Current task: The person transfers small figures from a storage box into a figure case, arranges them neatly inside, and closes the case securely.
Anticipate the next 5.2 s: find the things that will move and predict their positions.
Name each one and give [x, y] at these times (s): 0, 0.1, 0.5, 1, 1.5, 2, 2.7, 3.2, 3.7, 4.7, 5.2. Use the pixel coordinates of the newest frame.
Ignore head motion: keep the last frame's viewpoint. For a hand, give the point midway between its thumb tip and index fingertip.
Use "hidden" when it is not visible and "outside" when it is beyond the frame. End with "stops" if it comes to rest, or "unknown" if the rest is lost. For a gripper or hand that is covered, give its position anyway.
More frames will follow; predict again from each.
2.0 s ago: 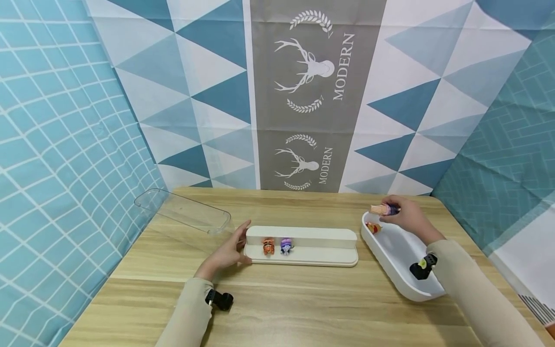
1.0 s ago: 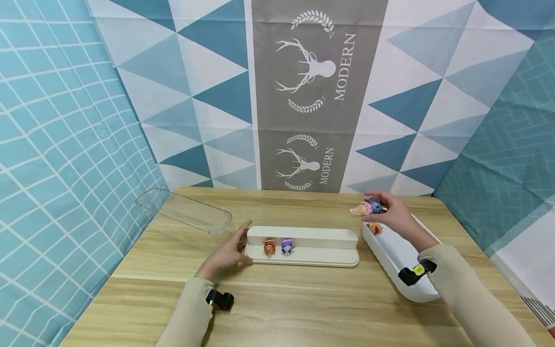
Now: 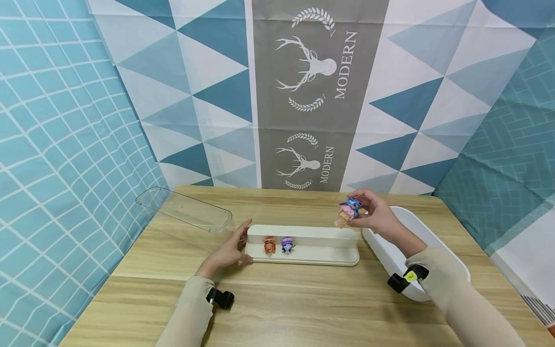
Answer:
blue and pink ice cream cone figure: [348, 211] [346, 212] [338, 217] [327, 224] [317, 232] [313, 237] [309, 241] stops
right hand: [346, 211] [344, 212] [335, 217] [323, 224] [313, 233] [308, 238] [303, 244] [303, 246] [301, 245] [305, 242] [315, 239]

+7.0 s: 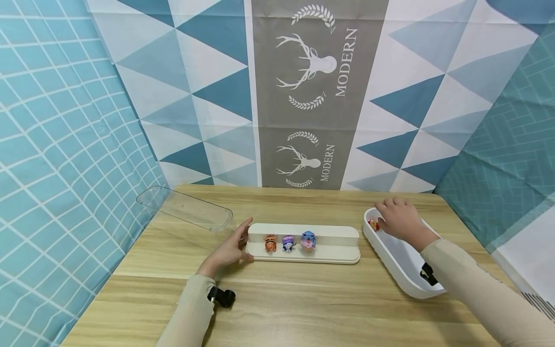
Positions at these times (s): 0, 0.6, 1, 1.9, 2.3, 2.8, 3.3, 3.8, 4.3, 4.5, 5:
small yellow and red figure: [375, 225] [375, 225] [375, 225] [376, 224] [376, 225] [377, 224] [377, 225] [380, 221] [379, 213] [380, 210] [373, 207]
right hand: [376, 216] [376, 220] [375, 225] [374, 228] [374, 228] [373, 228] [375, 227] [377, 221] [377, 212] [378, 209] [371, 207]

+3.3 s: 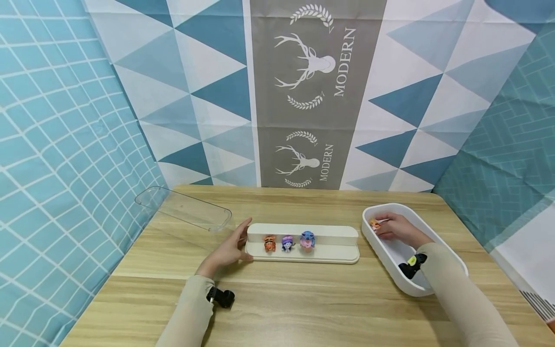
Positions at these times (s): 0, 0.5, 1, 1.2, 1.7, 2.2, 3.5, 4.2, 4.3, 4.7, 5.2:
small yellow and red figure: [376, 225] [379, 220] [378, 212] [378, 209] [372, 207] [360, 209] [338, 230] [333, 239] [333, 240] [332, 245] [330, 246]
right hand: [374, 227] [376, 221] [376, 211] [377, 209] [370, 207] [360, 209] [336, 233] [331, 241] [331, 242] [328, 247] [327, 249]

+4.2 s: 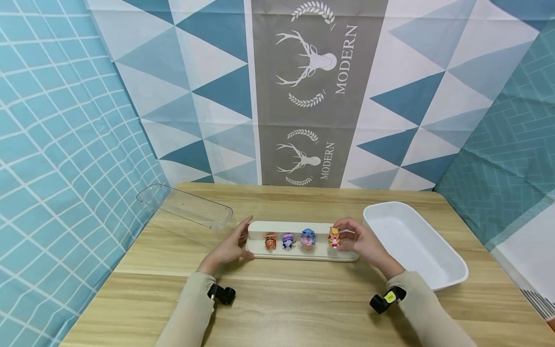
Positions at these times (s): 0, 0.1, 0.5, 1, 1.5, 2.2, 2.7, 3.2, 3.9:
right hand: [331, 239] [331, 240] [328, 245] [328, 247] [327, 248] [328, 247] [330, 244] [336, 235] [347, 229]

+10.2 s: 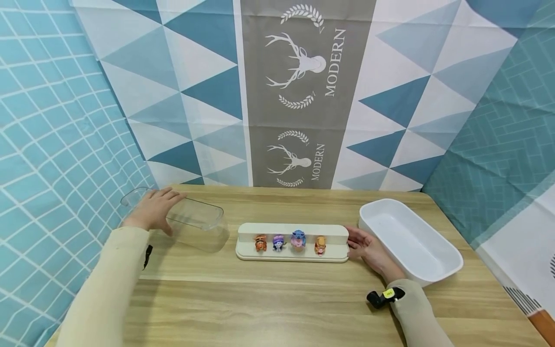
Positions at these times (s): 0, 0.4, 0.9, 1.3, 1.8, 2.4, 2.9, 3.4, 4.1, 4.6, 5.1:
clear plastic case cover: [174, 215] [174, 214] [172, 211] [174, 198] [187, 188] [205, 186] [228, 188] [246, 195] [271, 205] [283, 212] [290, 218]
left hand: [172, 216] [172, 216] [173, 209] [177, 196] [194, 184] [214, 181] [234, 186] [253, 191] [277, 201] [287, 207] [295, 214]

